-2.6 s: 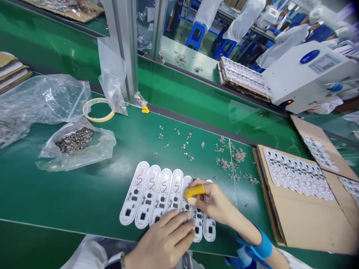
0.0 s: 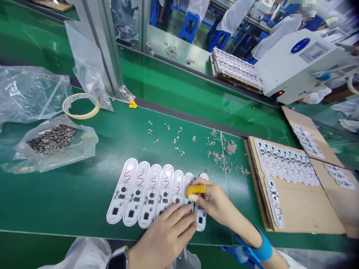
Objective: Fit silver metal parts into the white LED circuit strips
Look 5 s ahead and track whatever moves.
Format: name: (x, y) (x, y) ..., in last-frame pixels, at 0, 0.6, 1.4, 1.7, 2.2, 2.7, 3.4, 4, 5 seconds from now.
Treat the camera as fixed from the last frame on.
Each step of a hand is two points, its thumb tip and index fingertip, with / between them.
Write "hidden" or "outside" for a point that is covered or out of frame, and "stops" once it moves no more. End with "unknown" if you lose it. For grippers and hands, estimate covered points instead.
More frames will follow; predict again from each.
small silver metal part: hidden (238, 167) (222, 206) (210, 234) (204, 195) (201, 194) hidden hidden hidden
left hand: (191, 230)/(196, 224) (197, 246)/(201, 226) unknown
right hand: (191, 193)/(187, 199) (240, 166)/(237, 168) unknown

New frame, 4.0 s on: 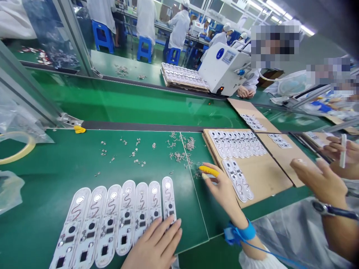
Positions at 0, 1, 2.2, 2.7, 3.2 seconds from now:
white LED circuit strip: (126, 217) (126, 217) (126, 217) (123, 234) (124, 201)
white LED circuit strip: (141, 214) (141, 214) (141, 214) (138, 245) (143, 214)
white LED circuit strip: (155, 209) (155, 209) (155, 209) (155, 241) (171, 165)
white LED circuit strip: (169, 205) (169, 205) (169, 205) (169, 231) (183, 159)
left hand: (180, 254)/(183, 231) (179, 252)/(183, 230) (130, 262)/(140, 239) outside (120, 254)/(149, 228)
right hand: (204, 173)/(200, 169) (197, 157)/(196, 161) (177, 213)/(177, 193) outside/(150, 268) (184, 175)/(166, 172)

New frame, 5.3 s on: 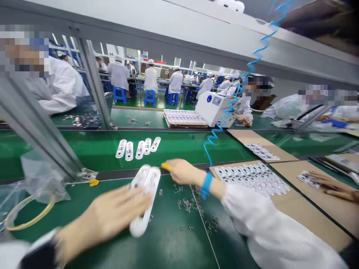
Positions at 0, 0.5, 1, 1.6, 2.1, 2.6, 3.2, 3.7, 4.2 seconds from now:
white LED circuit strip: (139, 187) (151, 142) (142, 143) stops
white LED circuit strip: (148, 198) (158, 142) (149, 143) stops
white LED circuit strip: (257, 233) (257, 233) (278, 262) outside outside (81, 268) stops
white LED circuit strip: (266, 230) (266, 230) (287, 254) outside outside (97, 268) stops
white LED circuit strip: (274, 226) (274, 226) (296, 249) outside outside outside stops
white LED circuit strip: (224, 179) (224, 179) (224, 179) (224, 179) (224, 179) (224, 179) (232, 202) (285, 263) outside
white LED circuit strip: (232, 179) (232, 179) (232, 179) (232, 179) (232, 179) (232, 179) (244, 203) (283, 246) outside
white LED circuit strip: hidden hidden (268, 233) (268, 233) (268, 233) (258, 227) (288, 230) (303, 248) outside
left hand: (130, 210)/(149, 205) (180, 157)/(182, 149) outside/(289, 239) outside outside outside (263, 230)/(256, 208) (293, 247)/(290, 225) outside/(304, 258)
right hand: (172, 174)/(164, 170) outside/(295, 258) outside outside (102, 260)/(103, 256) (267, 241)/(258, 224) (298, 244)/(284, 227) outside outside

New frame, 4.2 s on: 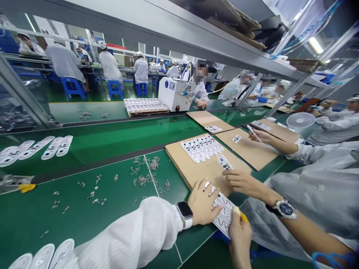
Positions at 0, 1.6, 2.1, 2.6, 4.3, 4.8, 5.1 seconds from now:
white LED circuit strip: (216, 215) outside stops
white LED circuit strip: (223, 211) outside stops
white LED circuit strip: (226, 203) hidden hidden (86, 254) stops
white LED circuit strip: (190, 152) (182, 153) (208, 189) (201, 235) hidden (102, 250) (102, 250)
white LED circuit strip: (196, 150) (190, 151) (209, 182) (202, 218) hidden (140, 240) (140, 240)
right hand: (234, 208)/(231, 217) (182, 158)/(183, 151) (228, 197)/(230, 199) (208, 208)/(206, 206) (159, 166)/(160, 164) (146, 166)/(148, 165) (143, 167)/(145, 169)

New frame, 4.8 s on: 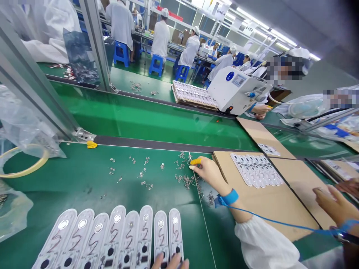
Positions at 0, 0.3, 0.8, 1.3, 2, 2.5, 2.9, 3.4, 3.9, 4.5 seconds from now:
bunch of small silver metal parts: hidden hidden hidden (193, 179) outside outside outside outside outside hidden
right hand: (191, 165)/(192, 165) (190, 166)/(189, 168) (191, 168)/(190, 165) (195, 178)/(195, 178) outside outside outside outside unknown

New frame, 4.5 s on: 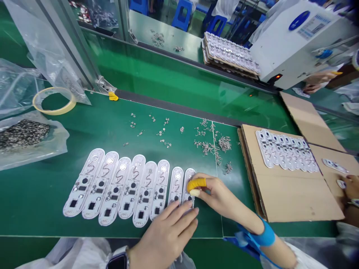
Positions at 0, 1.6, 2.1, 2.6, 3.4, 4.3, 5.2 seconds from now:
bunch of small silver metal parts: hidden (183, 244) (184, 268) (174, 257) hidden hidden hidden
left hand: (191, 229)/(197, 220) (186, 225)/(194, 232) (187, 256)/outside (172, 240)/(172, 264) (173, 226)/(181, 218) (183, 259)/(187, 216) (177, 238)/(187, 220)
right hand: (190, 188)/(189, 195) (204, 215)/(196, 202) unknown

